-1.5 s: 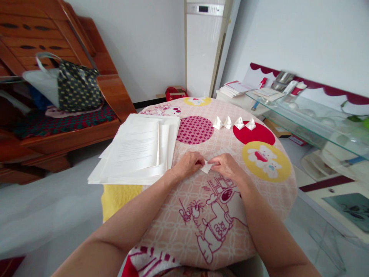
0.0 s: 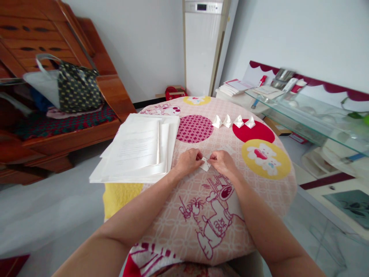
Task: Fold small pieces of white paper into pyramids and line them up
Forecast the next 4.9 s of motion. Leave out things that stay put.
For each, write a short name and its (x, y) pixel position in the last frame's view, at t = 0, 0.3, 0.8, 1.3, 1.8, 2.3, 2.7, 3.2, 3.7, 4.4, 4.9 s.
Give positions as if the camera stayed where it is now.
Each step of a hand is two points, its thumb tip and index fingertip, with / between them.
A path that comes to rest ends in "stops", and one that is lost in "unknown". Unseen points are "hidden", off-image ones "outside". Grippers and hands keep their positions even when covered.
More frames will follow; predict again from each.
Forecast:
small folded white paper: (205, 165) (206, 165) (207, 154) (207, 155) (209, 156) (210, 157) (208, 158) (208, 158) (206, 161) (204, 153) (207, 155)
left hand: (201, 162)/(201, 159) (203, 161)/(204, 158) (206, 151)/(204, 151) (207, 152)/(206, 152) (208, 152)/(210, 154) (208, 154)/(210, 150) (209, 160)/(207, 160) (209, 162)/(209, 160) (210, 159)/(205, 161) (205, 154)/(201, 155) (206, 158)/(198, 162)
right hand: (209, 161)/(210, 163) (209, 162)/(211, 164) (212, 156)/(212, 155) (211, 155)/(210, 156) (211, 153)/(210, 157) (211, 152)/(212, 156) (208, 154)/(209, 159) (209, 154)/(210, 159) (205, 156)/(209, 162) (205, 156)/(207, 159) (208, 157)/(209, 161)

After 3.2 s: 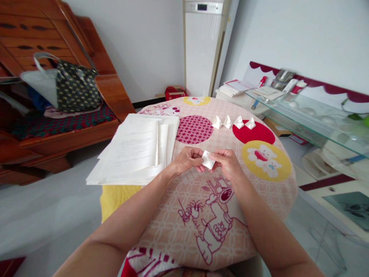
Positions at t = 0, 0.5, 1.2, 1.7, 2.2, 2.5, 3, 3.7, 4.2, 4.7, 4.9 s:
small folded white paper: (208, 160) (205, 163) (204, 155) (207, 157) (206, 158) (203, 166) (203, 166) (203, 165) (204, 165) (206, 161) (205, 156)
left hand: (209, 163)/(209, 161) (209, 161)/(205, 162) (204, 155)/(201, 157) (205, 160)/(197, 163) (199, 158)/(203, 159) (197, 166)/(200, 168) (196, 169)/(197, 170) (197, 164)/(195, 168) (200, 164)/(197, 165) (205, 162)/(199, 163) (206, 155)/(198, 156)
right hand: (208, 155)/(210, 161) (205, 157)/(209, 163) (205, 157)/(207, 161) (208, 159)/(209, 163) (211, 160)/(206, 163) (207, 168)/(205, 172) (209, 170)/(209, 176) (207, 166)/(208, 169) (206, 165)/(208, 169) (208, 162)/(211, 165) (210, 154)/(212, 161)

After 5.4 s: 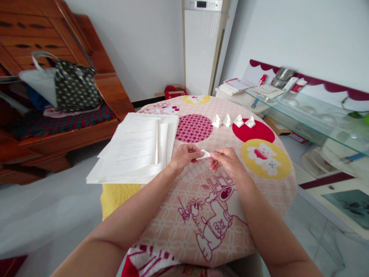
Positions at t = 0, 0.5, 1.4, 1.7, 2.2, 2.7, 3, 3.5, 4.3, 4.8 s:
left hand: (206, 154)/(199, 156) (207, 154)/(199, 156) (205, 162)/(202, 165) (207, 163)/(202, 165) (210, 160)/(205, 162) (209, 160)/(206, 162) (208, 162)/(207, 162) (208, 156)/(201, 162) (207, 152)/(203, 159) (204, 146)/(204, 154)

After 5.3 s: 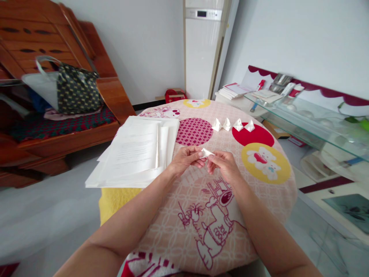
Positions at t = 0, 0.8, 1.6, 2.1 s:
small folded white paper: (206, 153) (206, 157) (206, 161) (205, 163)

